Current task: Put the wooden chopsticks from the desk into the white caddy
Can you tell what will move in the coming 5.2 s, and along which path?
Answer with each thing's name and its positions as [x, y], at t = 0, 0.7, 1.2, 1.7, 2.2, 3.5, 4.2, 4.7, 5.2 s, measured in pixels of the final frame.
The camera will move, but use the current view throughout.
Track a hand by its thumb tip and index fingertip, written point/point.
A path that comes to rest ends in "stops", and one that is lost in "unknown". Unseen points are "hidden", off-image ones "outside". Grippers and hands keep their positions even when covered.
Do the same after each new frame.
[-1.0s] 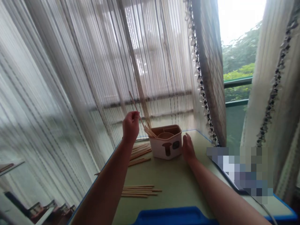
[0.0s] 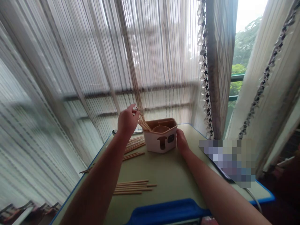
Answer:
light wooden chopstick: hidden hidden hidden hidden hidden hidden [140, 177] [147, 160] [161, 135]
left hand: [139, 111]/[137, 106] [154, 119]/[143, 109] [152, 117]/[145, 109] [150, 112]/[147, 114] [151, 111]/[148, 115] [139, 111]/[129, 106] [138, 138]/[137, 137] [137, 138]/[137, 138] [143, 143]/[143, 150]

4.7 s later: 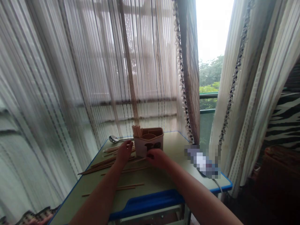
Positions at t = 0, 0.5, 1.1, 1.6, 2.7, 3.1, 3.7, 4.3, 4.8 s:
light wooden chopstick: [140, 161] [153, 140] [158, 115] [137, 122] [150, 130] stops
light wooden chopstick: hidden hidden hidden hidden [129, 167] [127, 169] [135, 146] [146, 116] [146, 123]
left hand: [133, 142]/[133, 142] [138, 146]/[137, 152] [139, 144]/[134, 137] [140, 144]/[134, 135] [124, 145]/[123, 143] [121, 147]/[120, 147] [115, 145]/[113, 143] [127, 145]/[128, 145] [128, 146]/[128, 147]
right hand: [148, 158]/[147, 157] [163, 135]/[161, 137] [163, 113]/[160, 115] [138, 119]/[138, 122] [136, 145]/[135, 147] [134, 170]/[133, 169] unknown

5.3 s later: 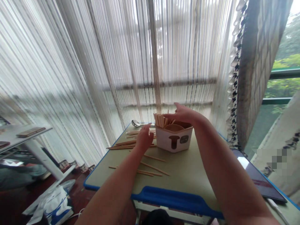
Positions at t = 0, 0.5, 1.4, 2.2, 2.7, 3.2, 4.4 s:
light wooden chopstick: [151, 157] [151, 157] [151, 157] [151, 157] [158, 157] [157, 152] [170, 103]
left hand: [150, 132]/[152, 124] [156, 135]/[155, 122] [159, 137]/[159, 127] [130, 126]/[130, 124] [127, 127]/[127, 125] [126, 128]/[125, 126] [163, 138]/[157, 125]
right hand: [165, 116]/[173, 103] [151, 116]/[155, 105] [153, 117]/[153, 111] [148, 149]/[146, 145] [154, 154]/[153, 152] [145, 149]/[145, 146] [166, 102]/[167, 109]

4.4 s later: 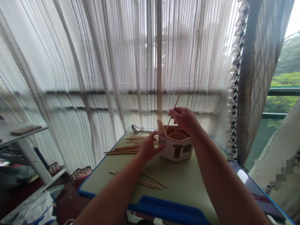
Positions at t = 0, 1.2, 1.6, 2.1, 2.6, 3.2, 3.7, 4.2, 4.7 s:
light wooden chopstick: [150, 177] [150, 177] [151, 169] [168, 128] [174, 112] [172, 115] [170, 119] [172, 115] [186, 108]
left hand: [163, 146]/[158, 132] [145, 137]/[145, 132] [141, 135]/[141, 132] [139, 132]/[139, 133] [145, 134]/[145, 136] [146, 134]/[147, 137] [147, 134]/[148, 138] [148, 135]/[148, 138] [150, 135]/[150, 139]
right hand: [169, 110]/[169, 117] [151, 155]/[154, 159] [153, 177]/[158, 178] [172, 135]/[175, 139] [174, 117]/[173, 122] [170, 120]/[167, 120] [169, 116]/[166, 104] [169, 112]/[168, 115] [185, 102]/[185, 106]

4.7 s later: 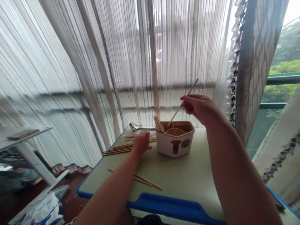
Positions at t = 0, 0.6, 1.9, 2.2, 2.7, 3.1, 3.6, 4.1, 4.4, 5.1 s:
light wooden chopstick: [183, 103] [165, 117] hidden hidden hidden hidden hidden hidden hidden hidden
light wooden chopstick: [142, 179] [142, 179] [152, 164] [155, 162] [158, 129] [178, 107] [176, 105] [172, 112] [177, 112] [174, 116]
left hand: [148, 133]/[148, 137] [147, 131]/[147, 134] [133, 127]/[133, 128] [127, 126]/[128, 127] [133, 129]/[133, 131] [138, 130]/[137, 133] [140, 131]/[138, 133] stops
right hand: [182, 96]/[181, 100] [161, 117]/[162, 121] [161, 173]/[162, 176] [161, 170]/[163, 174] [160, 137]/[160, 137] [177, 96]/[173, 104] [174, 95]/[174, 106] [165, 103]/[164, 117] [174, 97]/[173, 113] [168, 108]/[172, 118]

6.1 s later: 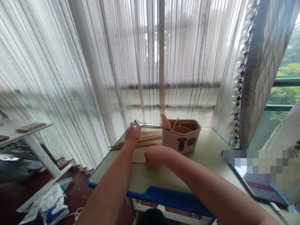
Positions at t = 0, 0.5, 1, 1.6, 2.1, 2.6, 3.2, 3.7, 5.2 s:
light wooden chopstick: [151, 163] [170, 154] [181, 132] [175, 139] [173, 137] [174, 127] [178, 109] [173, 122] hidden
left hand: [139, 126]/[136, 124] [134, 126]/[129, 124] [139, 127]/[136, 125] [141, 128]/[140, 126] [142, 127]/[142, 128] [143, 128]/[142, 127] [144, 128]/[143, 128] [145, 128]/[145, 129] [168, 142]/[165, 134]
right hand: [150, 167]/[150, 161] [165, 154]/[170, 155] [182, 130]/[182, 132] [175, 137]/[175, 140] [172, 136]/[174, 138] [173, 117]/[168, 120] [176, 107]/[175, 112] [172, 114]/[175, 115] [160, 120]/[160, 117]

